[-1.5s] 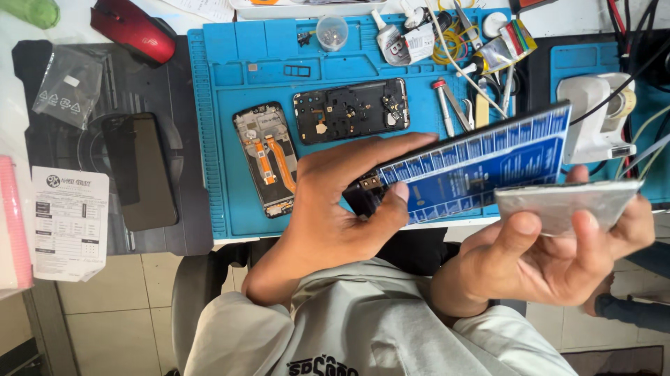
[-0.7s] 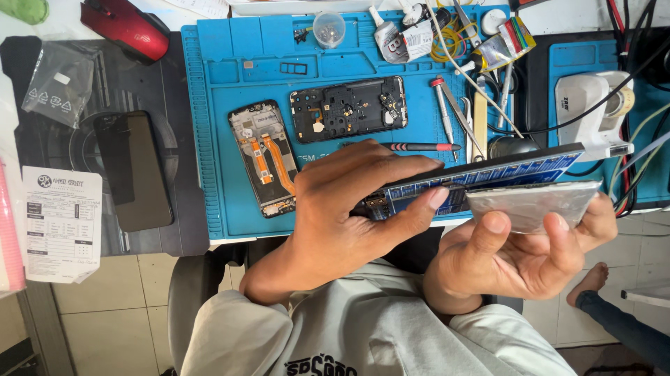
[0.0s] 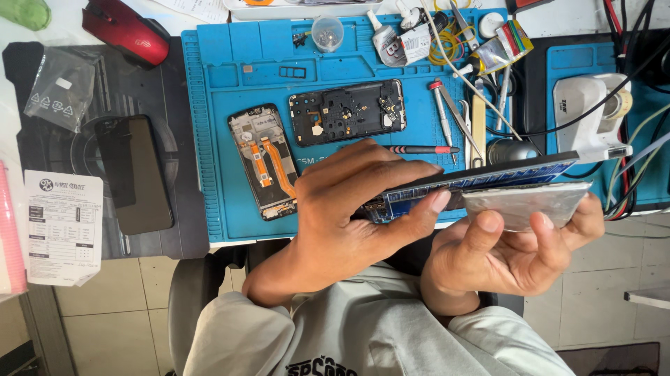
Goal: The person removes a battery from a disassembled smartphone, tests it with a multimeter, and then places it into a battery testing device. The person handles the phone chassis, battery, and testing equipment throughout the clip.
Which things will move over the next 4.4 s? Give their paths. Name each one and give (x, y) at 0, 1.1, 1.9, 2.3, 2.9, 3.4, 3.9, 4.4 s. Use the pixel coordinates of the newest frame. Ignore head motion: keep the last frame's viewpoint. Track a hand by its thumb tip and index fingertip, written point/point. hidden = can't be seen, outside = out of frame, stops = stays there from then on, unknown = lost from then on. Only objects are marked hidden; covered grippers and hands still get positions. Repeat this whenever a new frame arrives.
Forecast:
blue battery tester board: (463, 183) (461, 189) (425, 188) (423, 191) (426, 192) (436, 179) (443, 174) (447, 172)
silver phone battery: (526, 205) (521, 213) (491, 177) (489, 175) (493, 172) (502, 168) (509, 178) (512, 174)
left hand: (441, 194)/(428, 166) (438, 195)/(430, 177) (405, 173)/(409, 160) (406, 168)/(409, 160) (409, 173)/(417, 151) (417, 178)/(411, 153) (421, 187)/(411, 158) (430, 185)/(417, 156)
right hand: (495, 214)/(534, 218) (488, 222)/(532, 227) (457, 181)/(515, 175) (458, 178)/(520, 169) (463, 177)/(523, 165) (477, 173)/(532, 164) (486, 194)/(544, 178) (485, 188)/(538, 178)

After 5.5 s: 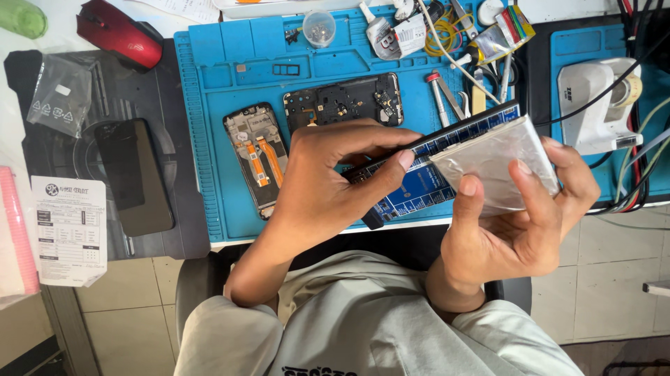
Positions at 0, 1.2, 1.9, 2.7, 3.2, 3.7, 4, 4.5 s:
blue battery tester board: (427, 175) (452, 198) (467, 218) (499, 216) (507, 214) (518, 213) (509, 198) (508, 203)
silver phone battery: (495, 165) (515, 160) (534, 207) (535, 164) (537, 159) (548, 155) (527, 139) (523, 145)
left hand: (408, 156)/(415, 138) (429, 161)/(442, 153) (451, 187)/(456, 183) (474, 196)/(481, 185) (479, 197)/(481, 183) (486, 199)/(487, 180) (479, 193)/(478, 148) (474, 200)/(473, 157)
right hand: (468, 169)/(512, 164) (488, 162)/(567, 126) (551, 236)/(616, 205) (562, 244)/(564, 244) unknown

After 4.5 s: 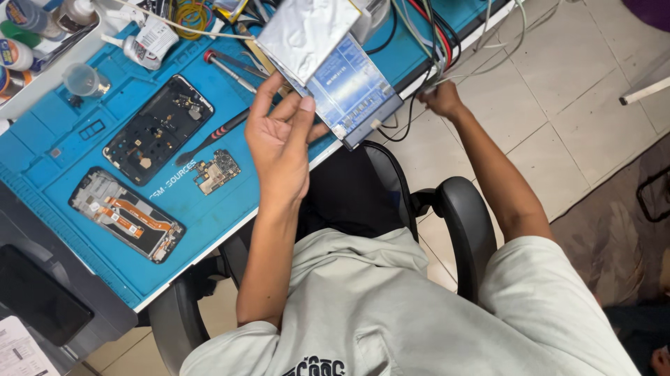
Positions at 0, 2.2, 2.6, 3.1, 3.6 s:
blue battery tester board: (343, 84) (241, 132) (165, 150) (183, 114) (219, 92)
silver phone battery: (308, 31) (175, 103) (82, 137) (100, 92) (138, 60)
white USB cable: (452, 79) (535, 238) (410, 187) (328, 183) (346, 169)
left hand: (310, 101)/(292, 69) (212, 161)/(188, 136) (143, 189)/(119, 172) (150, 157)/(63, 134) (180, 122)/(74, 95)
right hand: (414, 94)/(411, 89) (602, 327)/(573, 293) (338, 209)/(346, 194) (280, 186)/(294, 168) (307, 166)/(322, 153)

